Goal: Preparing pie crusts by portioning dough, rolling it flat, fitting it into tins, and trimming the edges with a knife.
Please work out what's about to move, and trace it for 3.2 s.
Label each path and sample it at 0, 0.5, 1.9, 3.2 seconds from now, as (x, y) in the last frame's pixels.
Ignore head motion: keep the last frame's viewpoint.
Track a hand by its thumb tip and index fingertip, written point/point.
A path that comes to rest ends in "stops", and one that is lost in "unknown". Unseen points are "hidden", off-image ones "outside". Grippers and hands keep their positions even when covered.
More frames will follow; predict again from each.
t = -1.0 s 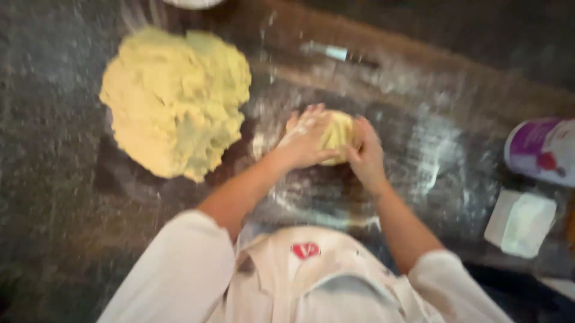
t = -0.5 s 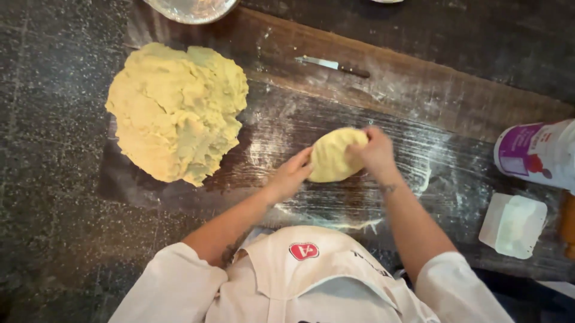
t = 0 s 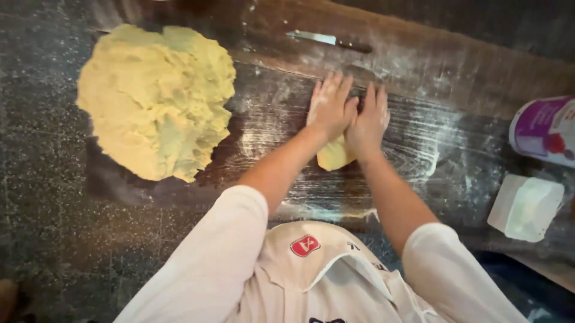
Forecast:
small piece of yellow dough: (340, 139) (339, 164) (338, 142) (341, 125)
left hand: (359, 102)/(356, 78) (326, 214)/(332, 167) (354, 181)/(352, 133) (371, 93)/(365, 62)
right hand: (357, 104)/(370, 89) (320, 200)/(338, 166) (333, 168)/(353, 135) (342, 86)/(362, 65)

